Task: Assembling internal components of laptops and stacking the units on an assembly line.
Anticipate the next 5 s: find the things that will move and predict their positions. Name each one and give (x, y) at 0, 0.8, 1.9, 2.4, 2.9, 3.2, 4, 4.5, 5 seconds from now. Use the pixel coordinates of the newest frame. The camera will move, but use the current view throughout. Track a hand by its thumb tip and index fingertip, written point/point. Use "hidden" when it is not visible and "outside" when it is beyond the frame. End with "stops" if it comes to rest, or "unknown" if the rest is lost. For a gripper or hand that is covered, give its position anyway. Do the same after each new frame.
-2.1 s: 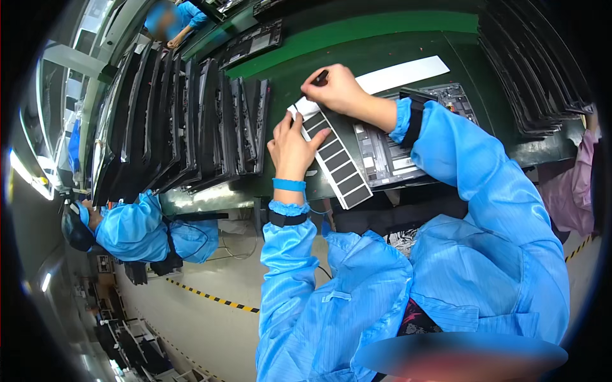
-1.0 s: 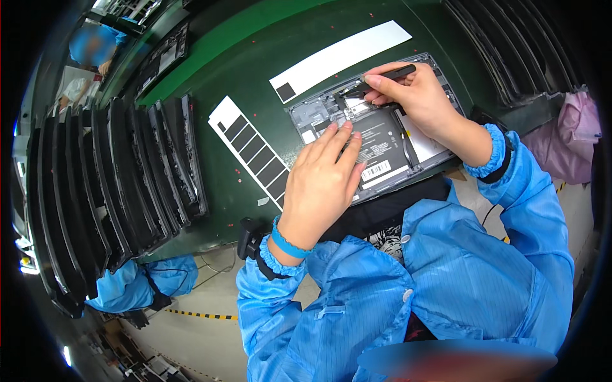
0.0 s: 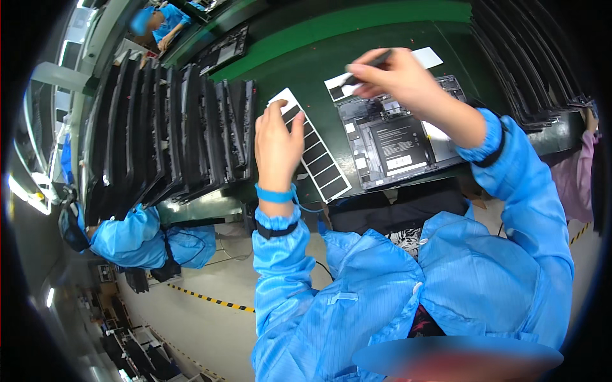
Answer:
black tweezers: (368, 67) (291, 77) (468, 85) (468, 88) (466, 88) (470, 88) (480, 131) (543, 142) hidden
open laptop chassis: (404, 134) (404, 134) (404, 134) (404, 134) (404, 134) (404, 134) (405, 134) (339, 3) (306, 9)
black tape strip: hidden (278, 103) (435, 94) (434, 99) (434, 97) (439, 93) hidden hidden hidden
left hand: (301, 115)/(286, 103) (307, 117)/(268, 99) (457, 143)/(455, 120) (454, 146)/(453, 135) (454, 147)/(453, 139) (450, 144)/(452, 119) (362, 159)/(354, 151) (274, 8)/(284, 9) outside
right hand: (351, 67)/(352, 74) (282, 83)/(284, 86) (462, 79)/(456, 79) (462, 84)/(455, 86) (460, 83)/(455, 85) (461, 83)/(456, 84) (474, 130)/(472, 117) (542, 142)/(527, 121) unknown

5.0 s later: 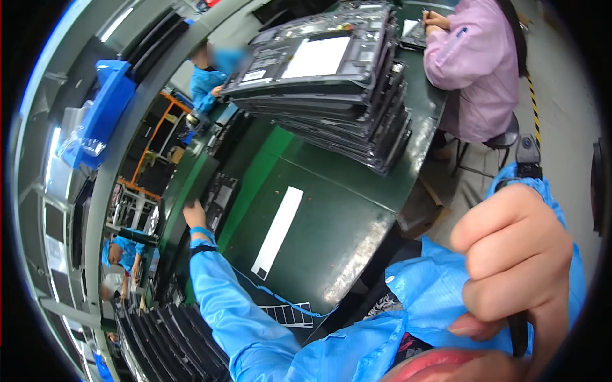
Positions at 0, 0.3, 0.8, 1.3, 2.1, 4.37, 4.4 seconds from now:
black tweezers: (517, 329) (481, 248) (521, 246) (442, 218) (357, 190) (270, 229) (266, 236)
open laptop chassis: (220, 199) hidden hidden hidden hidden (201, 241) (201, 241)
open laptop chassis: (311, 53) (322, 57) (329, 51) (325, 52) (226, 273) (330, 254) (330, 254)
left hand: (197, 197)/(195, 200) (244, 68)/(248, 78) (260, 60)/(256, 66) (260, 61)/(260, 68) (197, 304)/(187, 300) (235, 280)/(233, 272) (246, 276)/(242, 268)
right hand: (446, 319)/(460, 337) (444, 331)/(462, 354) (513, 340)/(542, 329) (364, 82)/(385, 47) (324, 199)/(305, 160) (239, 210)/(259, 221) (230, 214)/(256, 224)

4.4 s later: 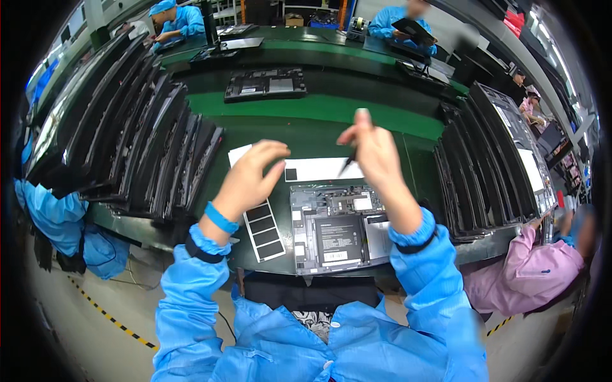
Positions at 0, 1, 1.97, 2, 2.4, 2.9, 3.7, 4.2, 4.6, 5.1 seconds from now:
black tweezers: (349, 161) (321, 159) (391, 184) (391, 184) (391, 186) (391, 187) (390, 186) (286, 162) (283, 165) (284, 167)
small black tape square: (291, 175) (296, 173) (357, 191) (357, 191) (356, 194) (356, 194) hidden hidden hidden hidden
left hand: (282, 163)/(286, 153) (287, 189)/(299, 175) (353, 193)/(344, 193) (353, 193)/(343, 192) (352, 193)/(338, 198) (354, 192)/(339, 197) (258, 211)/(250, 186) (270, 198)/(259, 174) stops
right hand: (360, 111)/(346, 142) (312, 157)/(313, 158) (383, 180)/(387, 178) (382, 180)/(386, 178) (380, 182)/(385, 182) (379, 184)/(384, 184) (383, 179)/(381, 181) (278, 159)/(280, 162) (277, 162)/(279, 165) (276, 166)/(276, 162)

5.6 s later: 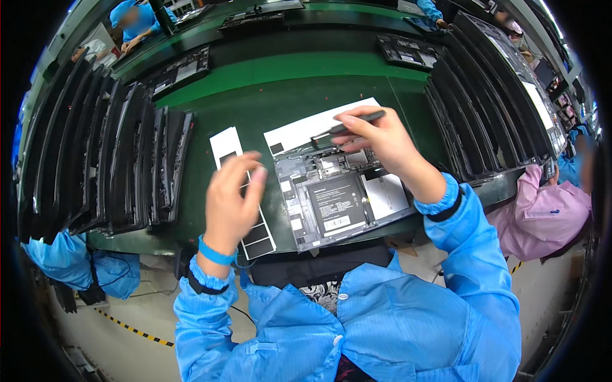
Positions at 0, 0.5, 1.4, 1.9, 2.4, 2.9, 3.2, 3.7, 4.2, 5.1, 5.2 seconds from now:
black tweezers: (352, 124) (347, 151) (348, 151) (346, 136) (253, 136) (244, 141) (283, 132) (417, 137) (406, 141) (399, 140) (399, 138)
black tape strip: (315, 143) (313, 167) (316, 164) hidden hidden hidden hidden hidden hidden hidden hidden
black tape strip: hidden hidden hidden hidden (235, 159) (230, 157) (245, 149) (376, 147) (371, 158) (367, 154) (367, 151)
left hand: (263, 174)/(258, 169) (317, 219)/(321, 198) (341, 221)/(326, 183) (290, 189)/(282, 161) (245, 180)/(226, 158) (241, 176)/(224, 156) (243, 177)/(226, 157) (373, 206)/(372, 182) (386, 213)/(389, 188) (380, 208)/(381, 178) (379, 210)/(380, 174)
right hand: (343, 118)/(335, 118) (339, 147)/(330, 148) (339, 148)/(332, 148) (334, 131)/(328, 131) (244, 139)/(247, 139) (237, 144)/(239, 142) (267, 131)/(264, 135) (412, 128)/(417, 124) (403, 133)/(401, 130) (397, 133)/(396, 135) (396, 132)/(396, 133)

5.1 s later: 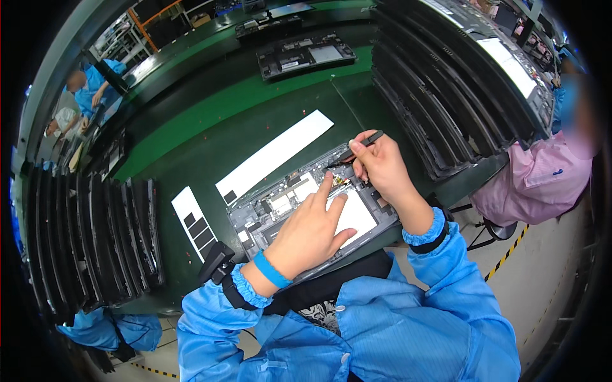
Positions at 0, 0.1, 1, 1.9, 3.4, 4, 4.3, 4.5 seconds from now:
black tweezers: (357, 149) (356, 146) (380, 177) hidden hidden (278, 142) (250, 156) (250, 162)
open laptop chassis: (314, 212) (314, 212) (308, 216) (178, 120) (146, 145) stops
open laptop chassis: (492, 57) (492, 57) (492, 57) (492, 57) (290, 225) (293, 230) stops
left hand: (350, 230)/(344, 198) (351, 230)/(343, 192) (269, 276)/(259, 252) (234, 259)/(218, 238) (242, 277)/(220, 248) (226, 224)/(215, 206) (239, 206)/(237, 186) (240, 213)/(241, 189)
right hand: (352, 143)/(353, 143) (351, 141)/(353, 141) (371, 183)/(368, 162) (208, 100)/(213, 88) (384, 184)/(383, 159) (269, 138)/(267, 148) (238, 158)/(248, 163) (242, 166)/(246, 163)

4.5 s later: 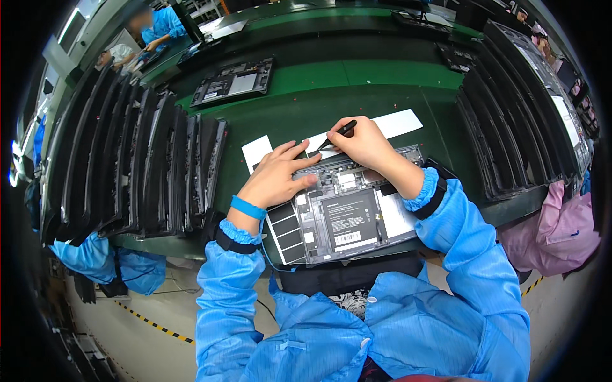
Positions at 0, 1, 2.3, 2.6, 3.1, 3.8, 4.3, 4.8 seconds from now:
black tweezers: (337, 135) (388, 122) (402, 142) (400, 144) (398, 146) (410, 139) (284, 140) (279, 143)
small black tape square: (314, 155) (352, 141) (370, 158) (371, 158) (371, 158) hidden hidden hidden
left hand: (311, 180)/(317, 157) (311, 161)/(312, 154) (356, 161)/(347, 171) (358, 162)/(346, 171) (356, 162)/(342, 171) (342, 161)/(326, 165) (278, 182)/(259, 164) (276, 182)/(259, 163)
right hand: (330, 135)/(331, 135) (380, 115)/(377, 118) (391, 142)/(387, 143) (389, 144)/(386, 144) (387, 145)/(384, 147) (400, 136)/(398, 140) (273, 143)/(279, 142) (272, 147)/(274, 144)

